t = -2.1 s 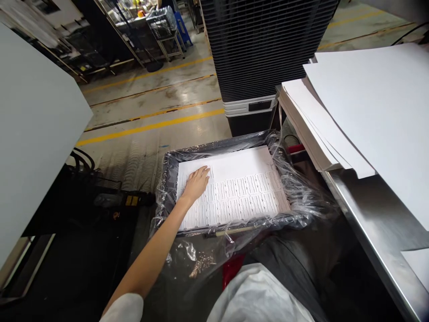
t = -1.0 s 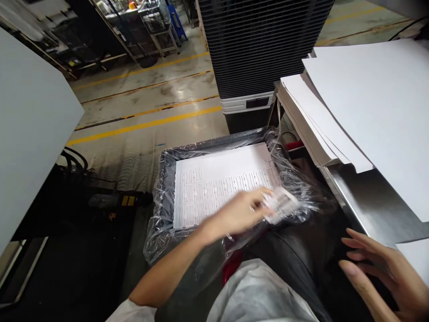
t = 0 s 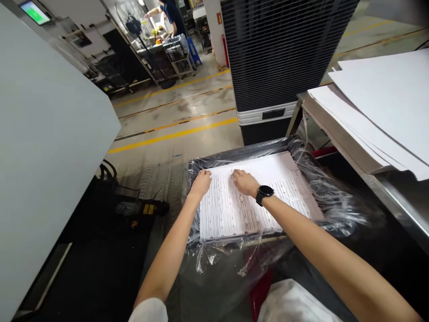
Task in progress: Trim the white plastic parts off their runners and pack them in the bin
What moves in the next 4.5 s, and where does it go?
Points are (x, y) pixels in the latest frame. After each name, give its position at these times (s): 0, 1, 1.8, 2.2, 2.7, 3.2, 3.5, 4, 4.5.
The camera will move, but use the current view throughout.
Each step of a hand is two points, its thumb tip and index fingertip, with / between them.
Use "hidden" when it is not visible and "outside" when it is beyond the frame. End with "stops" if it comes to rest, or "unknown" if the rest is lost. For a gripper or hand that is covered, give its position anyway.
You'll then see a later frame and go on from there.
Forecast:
left hand: (215, 179)/(213, 173) (218, 186)/(219, 179) (215, 182)/(215, 175) (216, 182)/(216, 175) (216, 183)/(215, 177) (222, 182)/(222, 175) (220, 180)/(220, 173) unknown

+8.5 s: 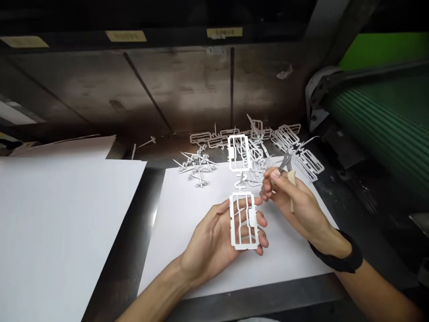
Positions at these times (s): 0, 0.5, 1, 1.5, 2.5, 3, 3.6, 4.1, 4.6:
white plastic runner with two frames: (241, 183) (252, 193) (258, 200) (208, 171) (212, 172) (209, 172) (204, 174) (212, 176) (256, 210)
cream-handled side cutters: (287, 174) (289, 169) (309, 158) (260, 196) (243, 208) (213, 229) (223, 220) (215, 225) (317, 170)
left hand: (233, 201)/(265, 204) (242, 204)/(271, 219) (246, 210)/(275, 230) (206, 188)/(232, 185) (207, 190)/(235, 186) (204, 193)/(230, 186) (203, 193)/(228, 187) (209, 192)/(236, 190) (234, 216)/(253, 243)
right hand: (271, 172)/(270, 182) (274, 170)/(267, 175) (278, 168)/(275, 178) (251, 205)/(253, 217) (241, 221)/(247, 229) (235, 231)/(242, 225) (250, 217)/(248, 222) (244, 223)/(245, 232) (317, 166)/(297, 185)

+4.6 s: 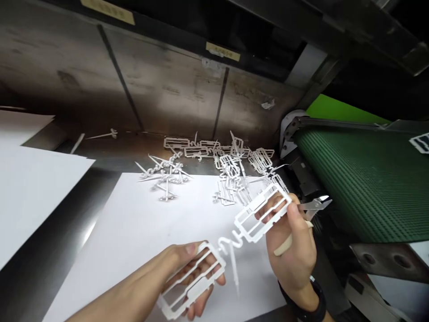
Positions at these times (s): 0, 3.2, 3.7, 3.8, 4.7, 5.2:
white plastic runner with two frames: (230, 242) (223, 195) (188, 186) (188, 189) (209, 213) (193, 194)
cream-handled side cutters: (305, 217) (294, 211) (238, 239) (231, 247) (234, 239) (248, 237)
left hand: (203, 249)/(221, 285) (107, 222)/(151, 194) (193, 223)/(211, 199) (202, 226)/(214, 205) (205, 236)/(202, 247) (169, 201)/(212, 219)
right hand: (293, 200)/(274, 216) (272, 205)/(268, 212) (212, 242)/(211, 253) (202, 251)/(204, 267) (218, 239)/(224, 254) (228, 235)/(240, 252)

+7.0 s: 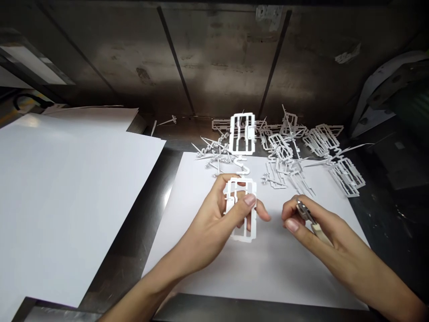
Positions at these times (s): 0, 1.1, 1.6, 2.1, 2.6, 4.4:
white plastic runner with two frames: (242, 166) (261, 174) (273, 195) (280, 206) (267, 213) hidden
cream-handled side cutters: (312, 223) (302, 226) (298, 229) (295, 237) (279, 243) hidden
left hand: (258, 191)/(249, 190) (262, 199)/(259, 209) (267, 214)/(262, 234) (270, 224)/(269, 248) (254, 237)/(252, 258) unknown
right hand: (285, 215)/(286, 230) (279, 221)/(283, 238) (278, 228)/(287, 248) (272, 237)/(286, 260) (259, 242)/(268, 263) unknown

